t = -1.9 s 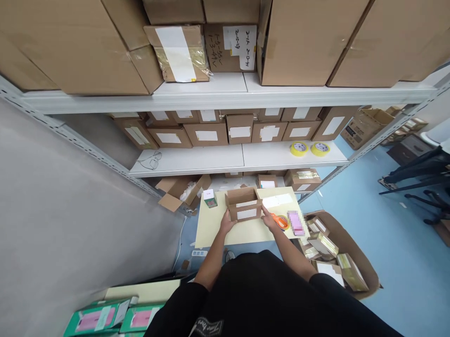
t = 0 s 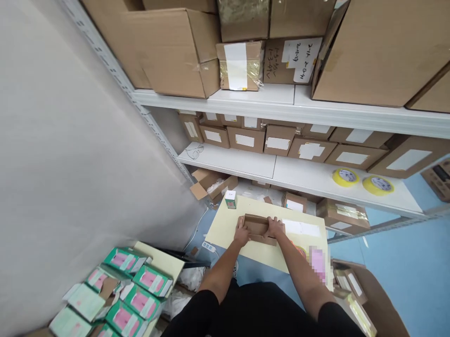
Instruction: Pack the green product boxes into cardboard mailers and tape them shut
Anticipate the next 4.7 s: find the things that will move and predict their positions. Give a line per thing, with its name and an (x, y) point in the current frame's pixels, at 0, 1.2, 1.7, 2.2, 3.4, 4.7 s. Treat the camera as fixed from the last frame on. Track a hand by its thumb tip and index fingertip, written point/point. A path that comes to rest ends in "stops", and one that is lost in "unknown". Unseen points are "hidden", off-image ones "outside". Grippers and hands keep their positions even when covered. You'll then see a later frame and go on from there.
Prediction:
small cardboard mailer box: (257, 228) outside outside outside outside (250, 228)
thin white wrapped packet: hidden hidden hidden outside outside (249, 233)
left hand: (250, 241)/(251, 235) outside outside outside outside unknown
right hand: (265, 239)/(268, 221) outside outside outside outside (258, 221)/(259, 212)

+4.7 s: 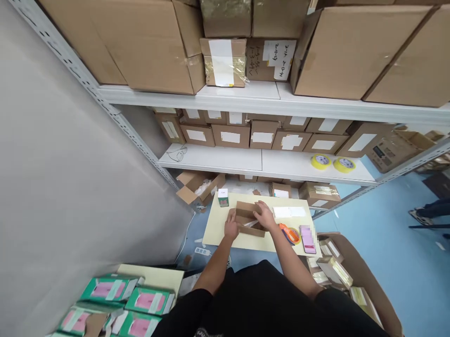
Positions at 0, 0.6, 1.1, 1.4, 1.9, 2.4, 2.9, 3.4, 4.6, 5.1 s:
small cardboard mailer box: (249, 219) (246, 221) (246, 221) (246, 221) (246, 221) (249, 215) (252, 217) (250, 255) outside outside
green product box: (224, 198) (224, 197) (219, 198) (231, 194) (252, 211) (250, 216) (251, 217) (248, 254) outside outside
thin white wrapped packet: (251, 223) (242, 216) (242, 216) (242, 216) (242, 216) hidden hidden hidden hidden hidden
right hand: (255, 212)/(254, 203) (224, 202)/(226, 192) (222, 204)/(223, 190) (235, 206)/(239, 190) (261, 221)/(264, 204) (257, 220)/(260, 203) (263, 227)/(264, 210) (254, 244)/(248, 228) outside outside

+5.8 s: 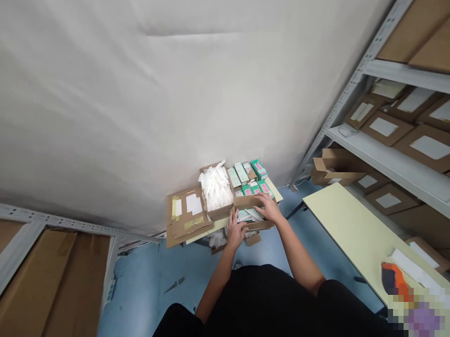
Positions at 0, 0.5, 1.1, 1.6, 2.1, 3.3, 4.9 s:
small cardboard mailer box: (252, 213) (320, 213) (378, 221) (372, 213) (365, 215) (363, 219) (355, 216)
green product box: (250, 215) (319, 215) (379, 222) (370, 212) (366, 213) (367, 216) hidden
thin white wrapped packet: (252, 214) (320, 216) (380, 223) (371, 212) (369, 213) (369, 216) hidden
left hand: (246, 229)/(247, 226) (304, 225)/(306, 223) (353, 223)/(356, 222) (349, 212)/(352, 212) (348, 205)/(351, 193) (354, 209)/(368, 198) (346, 217)/(353, 206)
right hand: (255, 208)/(253, 198) (339, 214)/(340, 202) (405, 234)/(414, 225) (392, 218)/(408, 214) (395, 239)/(410, 242) (371, 233)/(392, 235) unknown

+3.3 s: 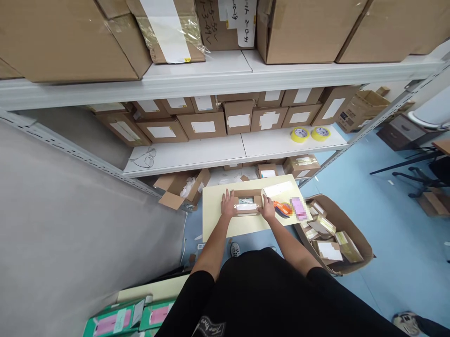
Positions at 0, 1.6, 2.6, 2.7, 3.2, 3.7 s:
orange and blue tape dispenser: (283, 209) hidden (256, 201) (256, 201) (254, 201) (253, 198)
left hand: (237, 208)/(233, 190) (242, 219)/(235, 200) (241, 199)/(238, 196) (241, 199)/(238, 196) (250, 192)/(249, 193) (244, 188)/(244, 191)

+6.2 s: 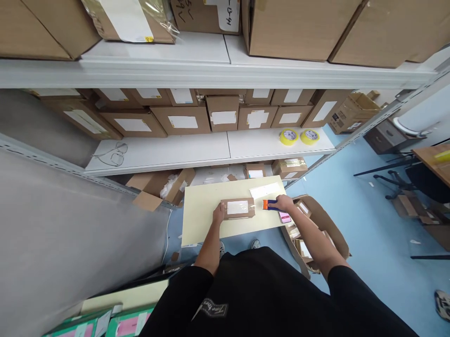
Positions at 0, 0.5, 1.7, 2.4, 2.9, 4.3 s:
small cardboard mailer box: (238, 208) (221, 208) (244, 210) (222, 210) (232, 211) (218, 210)
orange and blue tape dispenser: (271, 204) (233, 204) (275, 211) (223, 207) (230, 207) (217, 206)
left hand: (224, 202)/(225, 204) (204, 200)/(204, 204) (236, 203)/(236, 203) (208, 202)/(207, 201) (218, 204)/(219, 205) (209, 200)/(209, 199)
right hand: (268, 205)/(278, 205) (229, 205)/(241, 204) (270, 211)/(282, 211) (219, 208)/(231, 207) (228, 208)/(236, 205) (216, 207)/(225, 201)

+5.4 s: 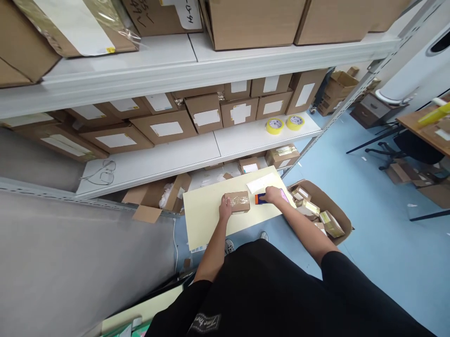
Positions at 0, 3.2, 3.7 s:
small cardboard mailer box: (237, 202) (227, 190) (227, 190)
left hand: (227, 197)/(224, 195) (257, 185)/(255, 184) (261, 177)/(257, 179)
right hand: (258, 199)/(264, 195) (265, 174)/(269, 178) (269, 176)/(268, 176)

